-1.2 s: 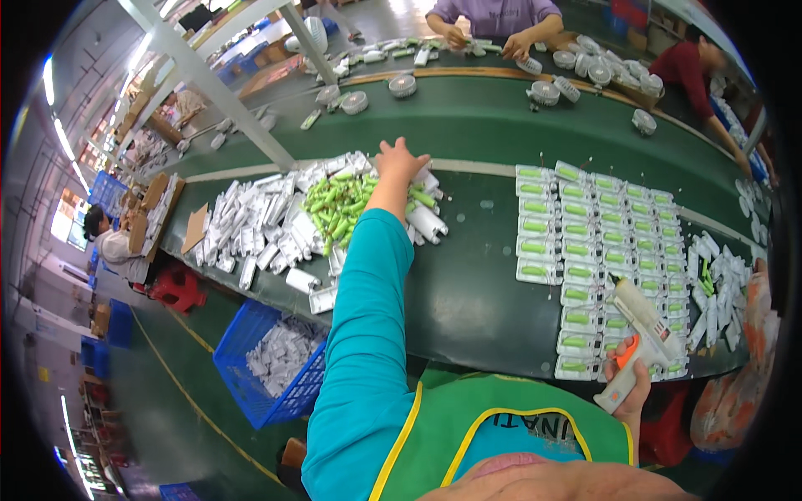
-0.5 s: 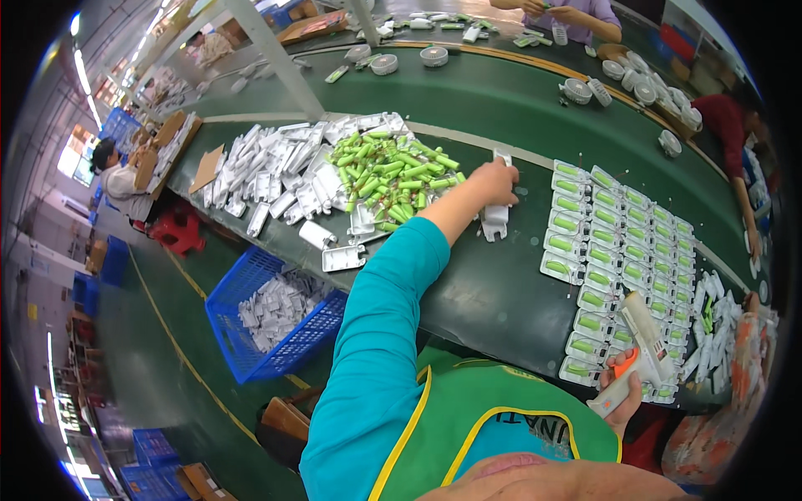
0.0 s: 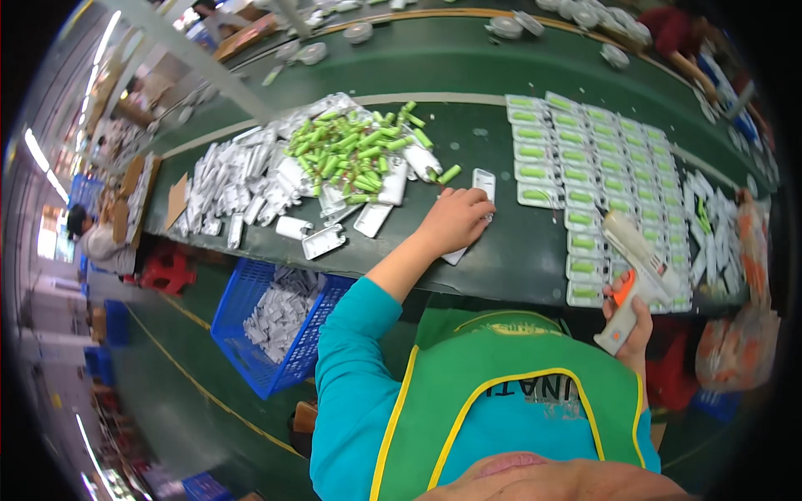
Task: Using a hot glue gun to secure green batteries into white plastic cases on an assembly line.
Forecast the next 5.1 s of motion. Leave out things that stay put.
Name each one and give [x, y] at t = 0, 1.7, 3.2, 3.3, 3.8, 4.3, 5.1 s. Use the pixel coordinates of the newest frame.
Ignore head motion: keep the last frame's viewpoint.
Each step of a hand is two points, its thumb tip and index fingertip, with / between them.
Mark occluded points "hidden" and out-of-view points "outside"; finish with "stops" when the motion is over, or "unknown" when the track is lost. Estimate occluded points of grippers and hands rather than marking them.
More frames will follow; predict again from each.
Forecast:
white hot glue gun with orange trigger: [639, 269] [642, 277] [639, 278] [639, 277] [641, 278] [619, 262] [594, 239]
white plastic case: [484, 190] [493, 201] [531, 223] [542, 222] [547, 221] [539, 220] [539, 220]
white plastic case: hidden [468, 235] [541, 246] stops
white plastic case: [456, 248] [484, 274] [484, 274] [484, 274] [484, 274] [482, 274] [543, 273]
left hand: [484, 224]/[492, 214] [432, 241]/[448, 236] [519, 238]/[526, 235] [531, 238]/[541, 232] [535, 236]/[546, 229] [467, 288]/[475, 275] [527, 291]/[534, 279]
right hand: [637, 298]/[626, 275] [636, 305]/[624, 282] [633, 306]/[619, 280] [632, 306]/[618, 281] [634, 307]/[620, 283] [617, 292]/[602, 269] [583, 268]/[578, 261]

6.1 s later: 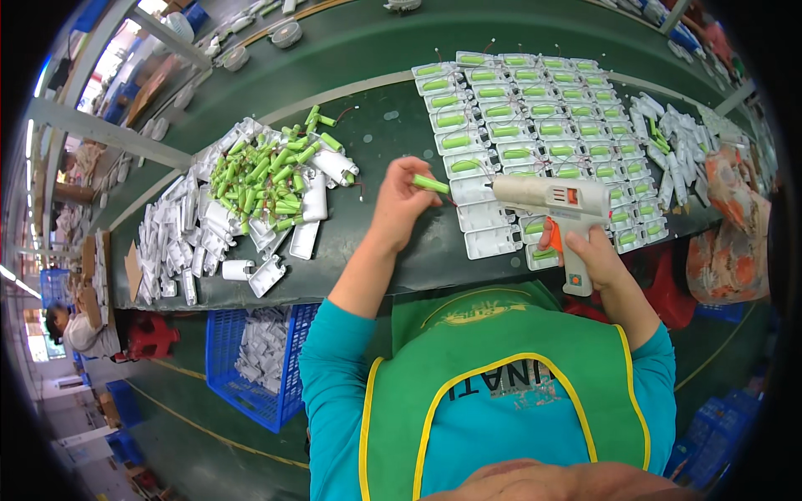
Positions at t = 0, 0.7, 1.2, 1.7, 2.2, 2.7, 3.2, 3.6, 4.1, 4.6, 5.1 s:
white hot glue gun with orange trigger: [564, 204] [558, 206] [557, 203] [558, 205] [553, 199] [576, 209] [557, 221] [552, 225] [549, 225] [552, 216] [477, 160]
green battery with wire: [430, 184] [470, 191] [473, 187] [474, 186] [474, 187] [470, 193] stops
green battery with wire: [348, 177] [348, 177] [348, 177] [348, 177] [348, 177] [348, 177] [350, 178] [370, 195] [395, 217] [382, 212] [382, 212]
left hand: [434, 190]/[426, 169] [467, 200]/[465, 190] [470, 197]/[467, 190] [471, 198]/[468, 191] [471, 197]/[468, 190] [378, 209]/[372, 202] [369, 195]/[371, 195] [422, 238]/[434, 217] [395, 224]/[399, 210] [505, 282]/[504, 274] [508, 237]/[508, 224]
right hand: [564, 235]/[550, 219] [551, 244]/[545, 227] [549, 238]/[546, 226] [552, 241]/[548, 225] [548, 236]/[547, 222] [583, 243]/[563, 219] [559, 264]/[553, 248] [553, 265]/[548, 247] [551, 263]/[547, 252] [548, 253]/[538, 235] outside

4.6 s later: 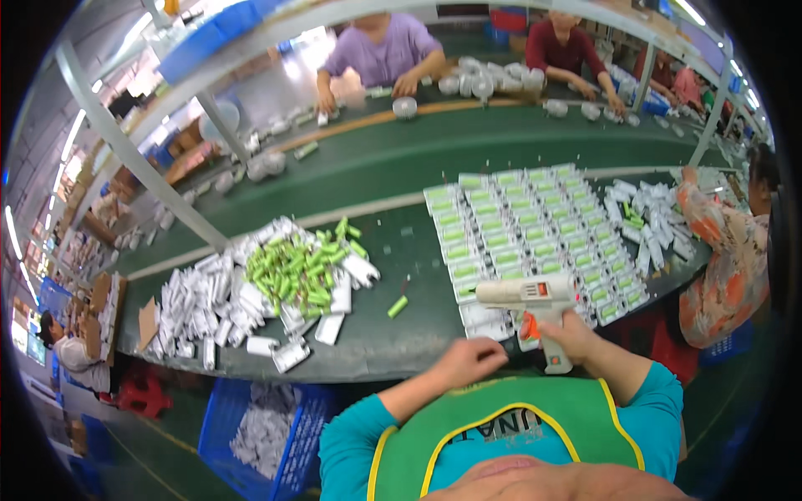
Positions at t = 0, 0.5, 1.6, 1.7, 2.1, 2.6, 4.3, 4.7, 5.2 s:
white hot glue gun with orange trigger: [536, 298] [475, 262] [485, 266] [495, 267] [522, 284] [520, 299] [539, 310] [548, 310] [550, 309]
green battery with wire: [397, 307] [397, 307] [397, 307] [397, 307] [397, 307] [397, 307] [421, 305] [479, 311] [482, 306]
translucent glue stick: hidden hidden outside outside [635, 375] [654, 316] [639, 282] [647, 274] [649, 289]
left hand: [502, 360]/[501, 355] [503, 323]/[502, 313] [509, 326]/[503, 304] [511, 331]/[506, 307] [520, 358]/[519, 351] [519, 372]/[520, 371] [424, 312]/[419, 303] [479, 319]/[478, 308] [479, 314]/[478, 308]
right hand: [535, 328]/[527, 316] [507, 123]/[502, 119] outside outside [642, 381]/[629, 381] [637, 307]/[630, 302] [539, 339]/[532, 328] [550, 338]/[540, 325] [549, 337]/[542, 325]

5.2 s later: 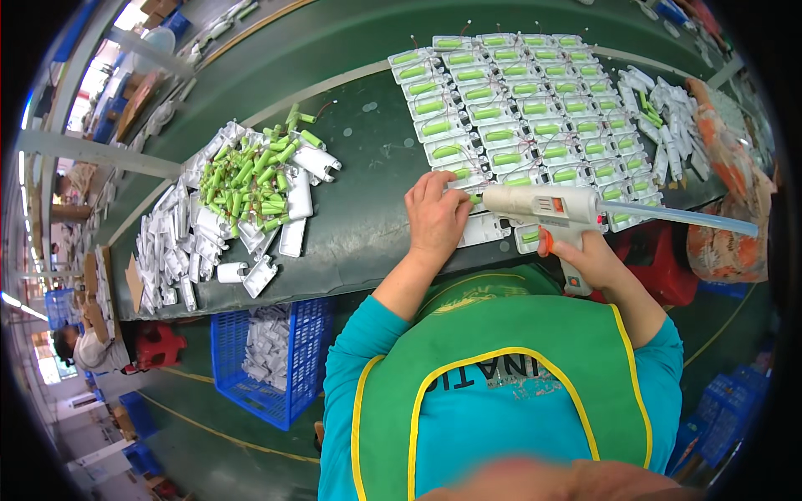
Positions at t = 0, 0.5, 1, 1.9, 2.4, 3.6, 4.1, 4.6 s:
white hot glue gun with orange trigger: [554, 210] [556, 215] [566, 203] [549, 237] [559, 238] [567, 237] [568, 218] [592, 201]
green battery with wire: [311, 138] [311, 138] [342, 159] [402, 203] [472, 232] [476, 224] [473, 221] [469, 223]
translucent glue stick: [674, 215] [677, 215] [678, 200] [668, 228] [676, 239] [681, 240] [673, 220] [681, 227]
left hand: [466, 207]/[465, 200] [467, 205]/[464, 199] [352, 144]/[346, 135] [404, 210]/[401, 198] [469, 242]/[471, 228] [470, 230]/[467, 224] [465, 228]/[463, 220] [324, 173]/[334, 154]
right hand: [552, 247]/[543, 227] [554, 249]/[545, 230] [577, 238]/[552, 217] [552, 277]/[539, 253] [558, 279]/[551, 256] [564, 279]/[554, 255] [573, 257]/[552, 238] [600, 239]/[572, 218]

